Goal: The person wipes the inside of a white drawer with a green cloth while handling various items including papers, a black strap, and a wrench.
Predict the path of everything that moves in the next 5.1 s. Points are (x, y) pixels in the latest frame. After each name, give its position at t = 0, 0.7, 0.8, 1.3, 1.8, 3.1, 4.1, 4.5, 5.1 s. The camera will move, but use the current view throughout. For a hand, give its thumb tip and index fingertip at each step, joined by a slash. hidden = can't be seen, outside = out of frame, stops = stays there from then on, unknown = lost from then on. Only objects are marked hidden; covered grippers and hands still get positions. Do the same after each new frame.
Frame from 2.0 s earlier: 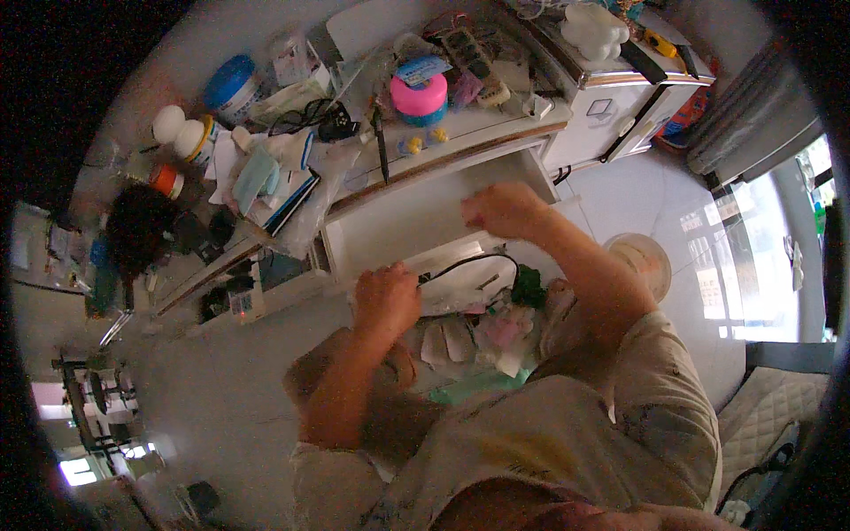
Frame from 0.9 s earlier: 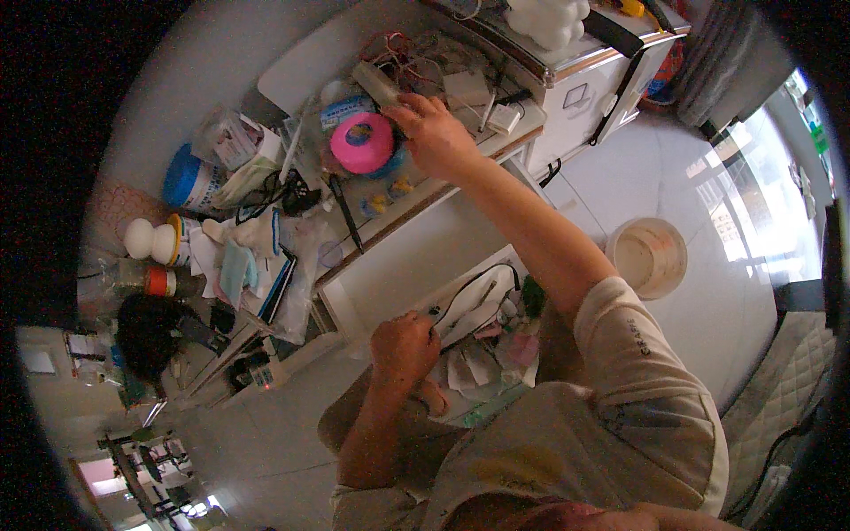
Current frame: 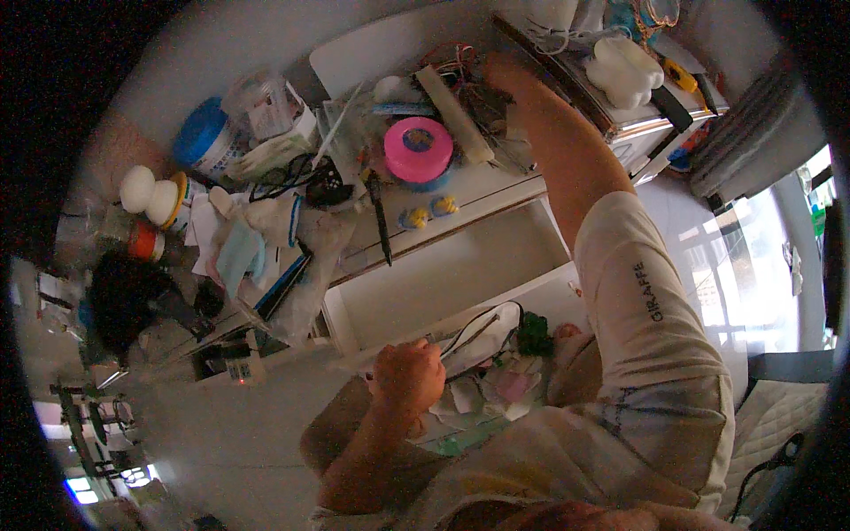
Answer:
black strap loop: (482, 319) (482, 315) (479, 315) (479, 315) (473, 311) (457, 314) (432, 320) (456, 322) (490, 315)
thin bent metal rod: hidden (483, 2) outside (516, 193) (537, 278) (527, 285) (535, 318) (527, 321) (498, 329)
left hand: (436, 364)/(428, 363) (437, 356)/(432, 356) (433, 357)/(428, 356) (424, 355)/(421, 350) (411, 342)/(411, 332) (400, 338)/(393, 336) (362, 352)/(348, 349) (393, 343)/(383, 343) (454, 335)/(436, 322)
right hand: (477, 66)/(480, 62) (489, 6)/(488, 15) (490, 0)/(487, 6) (556, 134)/(549, 121) (567, 233)/(564, 218) (546, 229)/(541, 226) (553, 266)/(548, 262) (544, 273)/(535, 268) (511, 285)/(501, 285)

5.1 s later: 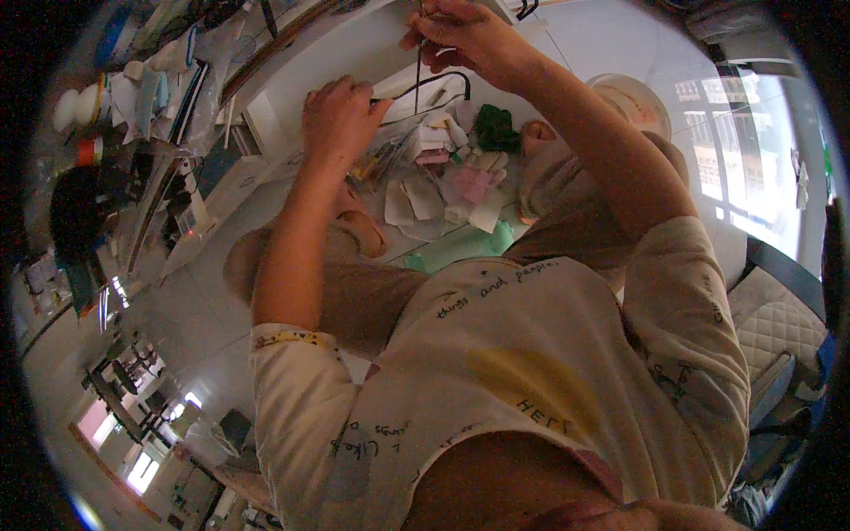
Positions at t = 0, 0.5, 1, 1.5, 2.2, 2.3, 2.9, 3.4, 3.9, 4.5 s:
green cloth: (495, 129) (495, 129) (495, 129) (494, 131) (525, 94) (526, 66) (542, 32) (580, 30) (533, 78) (566, 64)
black strap loop: (432, 84) (469, 95) (464, 84) stops
thin bent metal rod: (418, 73) (425, 72) (424, 55) (398, 45) (454, 33) (472, 52) (555, 129) (525, 69) (523, 83) (521, 100)
left hand: (384, 103)/(363, 93) (420, 90)/(417, 68) (432, 96)/(436, 94) (411, 92)/(420, 89) (455, 89)/(460, 83) (463, 94)/(467, 86) (483, 143)/(500, 132) (452, 108)/(469, 94) (462, 107)/(486, 93) (487, 109)/(511, 91)
right hand: (424, 16)/(417, 24) (437, 28)/(432, 39) (515, 75)/(516, 86) (504, 142)/(495, 131) (542, 71)/(532, 67) (557, 43)/(537, 34) (576, 1)/(562, 2) (606, 18)/(585, 9) (548, 41)/(539, 40) (575, 25)/(566, 21)

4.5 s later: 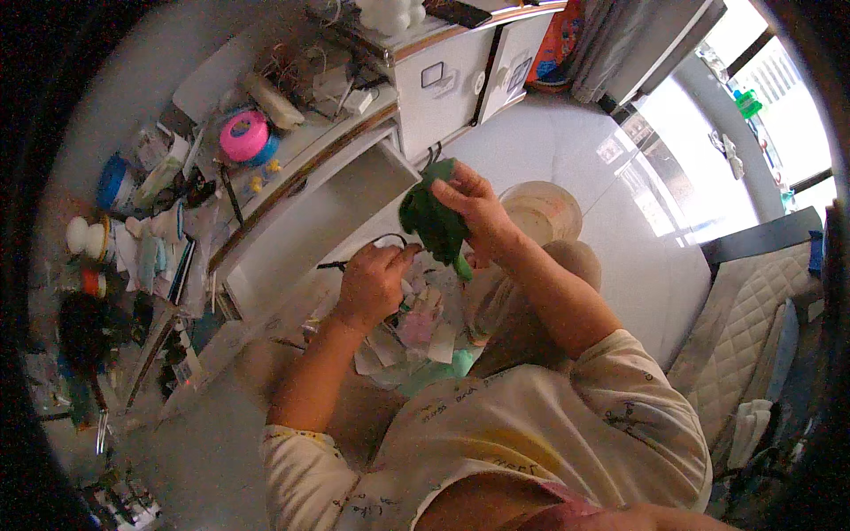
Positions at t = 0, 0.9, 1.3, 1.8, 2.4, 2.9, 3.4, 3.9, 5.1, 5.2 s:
green cloth: (434, 216) (406, 265) (388, 250) (393, 262) (404, 265) (402, 262) (423, 258) (399, 299) (363, 337) (360, 346)
black strap loop: (379, 240) (379, 240) (379, 240) (379, 240) (379, 240) (379, 240) (379, 240) (379, 240) (362, 267) (359, 273)
thin bent metal rod: (422, 250) (411, 311) (398, 299) (438, 292) (357, 205) (343, 207) (308, 203) (411, 215) (376, 270) (372, 275)
left hand: (400, 265)/(413, 245) (381, 239)/(370, 244) (344, 228)/(345, 239) (376, 248)/(375, 244) (344, 223)/(345, 222) (314, 215)/(310, 217) (279, 216)/(287, 217) (407, 259)/(403, 241) (354, 303)/(354, 295) (351, 312)/(352, 305)
right hand: (437, 180)/(432, 177) (403, 239)/(399, 231) (412, 220)/(401, 211) (399, 221)/(395, 216) (401, 238)/(393, 222) (397, 242)/(396, 231) (418, 218)/(411, 213) (389, 243)/(377, 244) (398, 252)/(395, 247) (397, 260)/(391, 255)

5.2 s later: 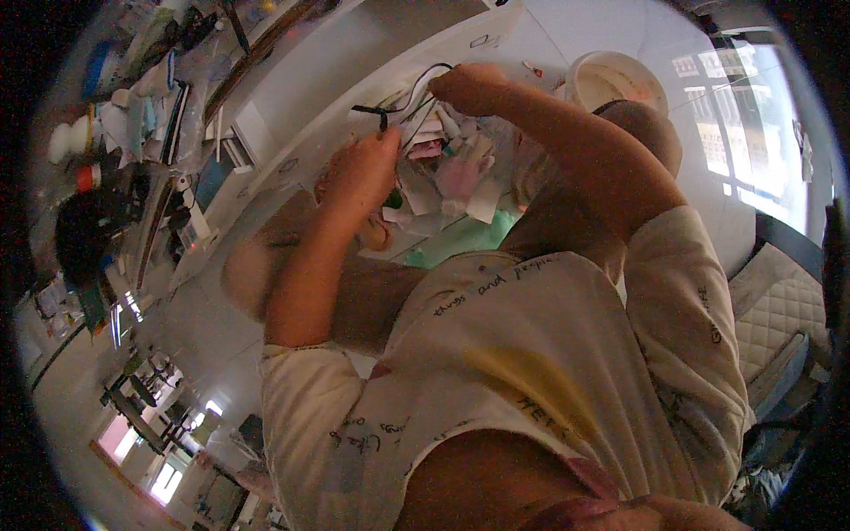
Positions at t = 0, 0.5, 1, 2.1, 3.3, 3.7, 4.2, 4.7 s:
green cloth: (393, 196) (381, 199) hidden hidden (265, 46) (248, 42) (271, 64) (289, 51)
black strap loop: (402, 104) (377, 114) (391, 89) (407, 67) (316, 67) stops
shiny metal wrench: hidden hidden hidden outside outside (307, 26) (258, 17) (215, 13)
left hand: (385, 152)/(388, 143) (371, 163)/(369, 158) (379, 159)/(377, 149) (410, 125)/(397, 105) (218, 66)/(222, 36) (199, 71)/(200, 40) (211, 57)/(229, 39) (237, 37)/(261, 20)
right hand: (451, 96)/(443, 90) (414, 115)/(411, 113) (409, 136)/(408, 134) outside outside (305, 36)/(296, 28) (331, 66)/(322, 49) (341, 41)/(333, 31)

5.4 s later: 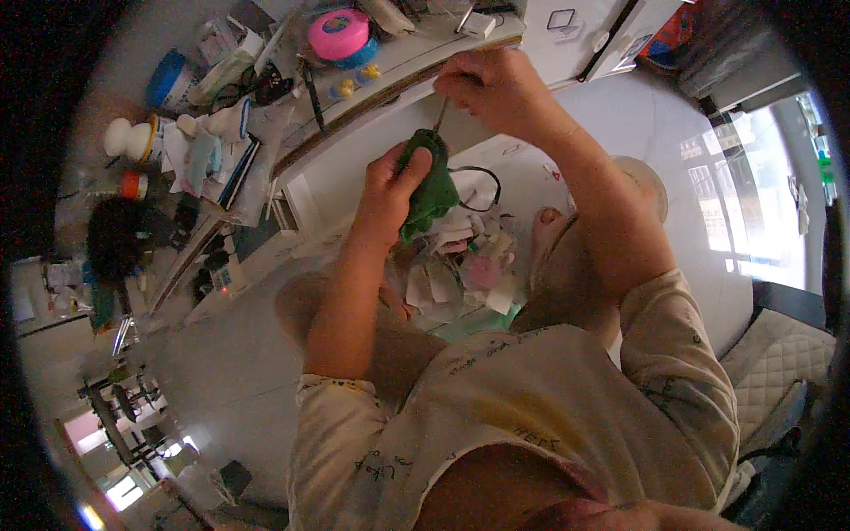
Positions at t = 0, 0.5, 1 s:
green cloth: (428, 186) (417, 223) hidden
black strap loop: (477, 183) (477, 183) (451, 181)
shiny metal wrench: (442, 113) (492, 124) (463, 204)
left hand: (426, 148)/(440, 151) (439, 205)/(435, 163) (451, 224)/(451, 199)
right hand: (443, 85)/(444, 81) (508, 80)/(512, 90) (469, 193)/(468, 191)

